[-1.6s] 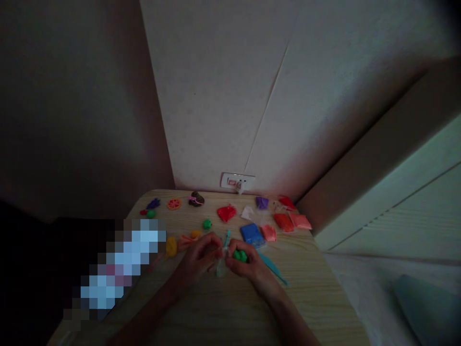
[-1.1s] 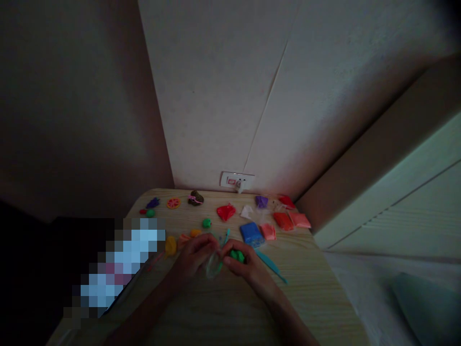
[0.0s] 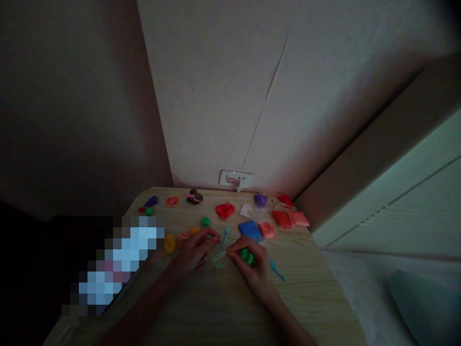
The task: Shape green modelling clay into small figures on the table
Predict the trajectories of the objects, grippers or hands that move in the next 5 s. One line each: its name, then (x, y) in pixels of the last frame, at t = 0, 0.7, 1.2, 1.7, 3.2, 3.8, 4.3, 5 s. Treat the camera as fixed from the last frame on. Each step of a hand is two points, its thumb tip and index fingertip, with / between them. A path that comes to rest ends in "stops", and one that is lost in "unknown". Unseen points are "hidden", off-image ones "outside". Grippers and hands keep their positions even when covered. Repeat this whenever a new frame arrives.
lump of green modelling clay: (247, 256) (249, 247) (243, 251) (243, 249) (243, 250) (240, 253) (238, 261) (240, 255)
small clear plastic bag: (219, 257) (225, 242) (224, 241) (219, 237) (215, 241) (217, 247) (214, 252) (213, 255)
left hand: (220, 235)/(217, 242) (219, 237)/(215, 243) (224, 247)/(213, 245) (216, 241)/(217, 230) (220, 248)/(217, 230) (223, 253)/(224, 239) (211, 257)/(222, 249) unknown
right hand: (228, 250)/(229, 255) (234, 240)/(234, 238) (230, 245)/(227, 247) (228, 243)/(226, 243) (228, 244)/(220, 248) (225, 249)/(221, 249) (218, 259)/(214, 261) (221, 256)/(220, 255)

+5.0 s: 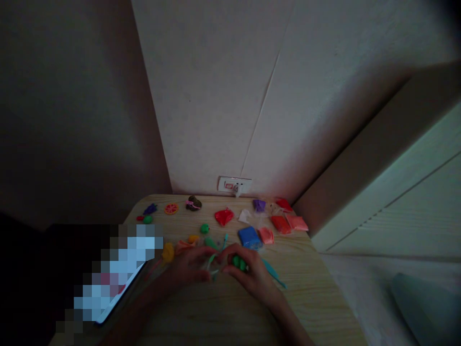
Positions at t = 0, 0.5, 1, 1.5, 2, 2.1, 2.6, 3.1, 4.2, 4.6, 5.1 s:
lump of green modelling clay: (240, 263) (243, 255) (234, 262) (238, 259) (246, 254) (247, 255) (241, 257) (235, 265) (235, 260) (237, 257) (238, 263)
small clear plastic bag: (212, 264) (213, 261) (209, 258) (215, 250) (219, 251) (220, 251) (213, 252) (215, 255) (215, 257) (216, 256) (212, 254)
right hand: (220, 265)/(220, 263) (228, 253)/(226, 260) (218, 262)/(219, 266) (222, 256)/(227, 266) (229, 253)/(236, 262) (230, 253)/(236, 262) (224, 254)/(227, 262) (218, 261)/(218, 270) (217, 261)/(219, 265) (218, 256)/(221, 263) (224, 248)/(223, 261)

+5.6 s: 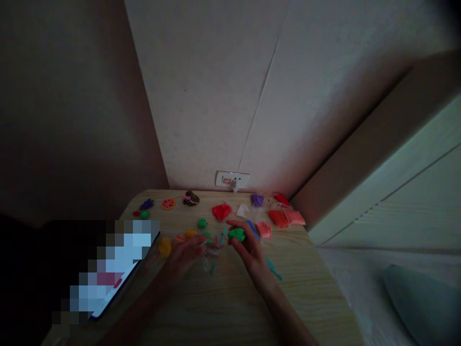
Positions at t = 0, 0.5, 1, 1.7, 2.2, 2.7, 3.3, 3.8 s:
lump of green modelling clay: (237, 235) (225, 246) stops
right hand: (232, 239)/(230, 226) (222, 253)/(222, 242) (220, 250)/(216, 243) (223, 247)/(221, 241) (221, 248)/(218, 245) (223, 247)/(221, 243) (220, 249)/(217, 248) (220, 248)/(219, 244)

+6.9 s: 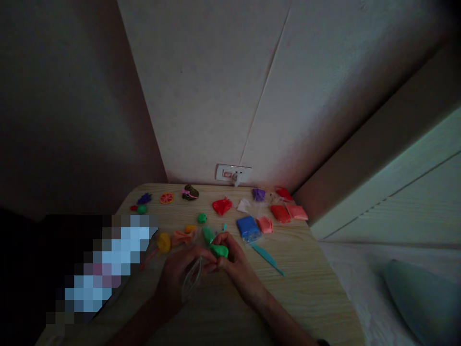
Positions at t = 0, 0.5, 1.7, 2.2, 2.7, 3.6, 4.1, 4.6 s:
lump of green modelling clay: (220, 251) (220, 251) (234, 233) (238, 232) (245, 234) (231, 234) (238, 248) (240, 249)
small clear plastic bag: (192, 279) (192, 272) (201, 244) (202, 251) (203, 248) (204, 242) (206, 249) hidden
left hand: (215, 263)/(215, 265) (214, 262)/(214, 268) (208, 256)/(208, 238) (214, 264)/(210, 248) unknown
right hand: (218, 261)/(218, 249) (216, 259)/(217, 251) (240, 233)/(229, 230) (249, 222)/(235, 220) (237, 232)/(234, 230) (227, 238)/(224, 228) (243, 226)/(241, 248) (231, 233)/(222, 223)

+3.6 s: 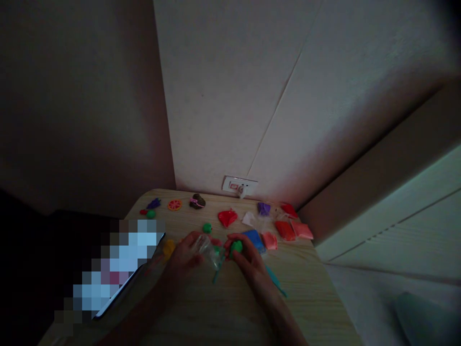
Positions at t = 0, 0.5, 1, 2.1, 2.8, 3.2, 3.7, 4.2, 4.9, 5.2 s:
lump of green modelling clay: (236, 247) (243, 262) (245, 264) (239, 248) hidden hidden (244, 254) (256, 253) (258, 257) (258, 257)
small clear plastic bag: (210, 253) (210, 260) hidden (210, 261) (210, 262) (208, 261) (209, 264) (211, 270) (211, 269) (212, 279)
left hand: (205, 255)/(211, 240) (216, 274)/(215, 250) unknown
right hand: (233, 251)/(230, 241) (249, 240)/(245, 263) (237, 247)/(228, 235) (242, 247)/(240, 233) (259, 235)/(256, 259) (256, 236)/(256, 261) (251, 240)/(238, 238) (255, 239)/(251, 247) (257, 236)/(252, 256) (258, 236)/(252, 255)

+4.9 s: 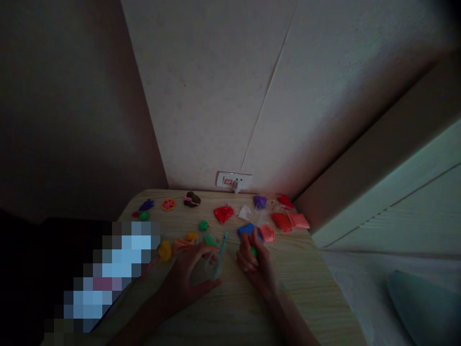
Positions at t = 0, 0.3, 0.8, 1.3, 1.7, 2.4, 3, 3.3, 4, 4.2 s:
lump of green modelling clay: (254, 252) (254, 251) hidden hidden hidden (245, 249) hidden hidden (237, 240) (237, 243)
small clear plastic bag: (207, 267) (209, 277) (209, 274) (206, 272) (208, 268) stops
right hand: (252, 231)/(249, 250) (253, 230)/(249, 249) (256, 227)/(258, 254) (257, 228)/(260, 253) (248, 231)/(251, 250) (244, 236)/(243, 237) (251, 233)/(252, 255) (249, 230)/(250, 250) (244, 234)/(236, 227) (242, 235)/(230, 231)

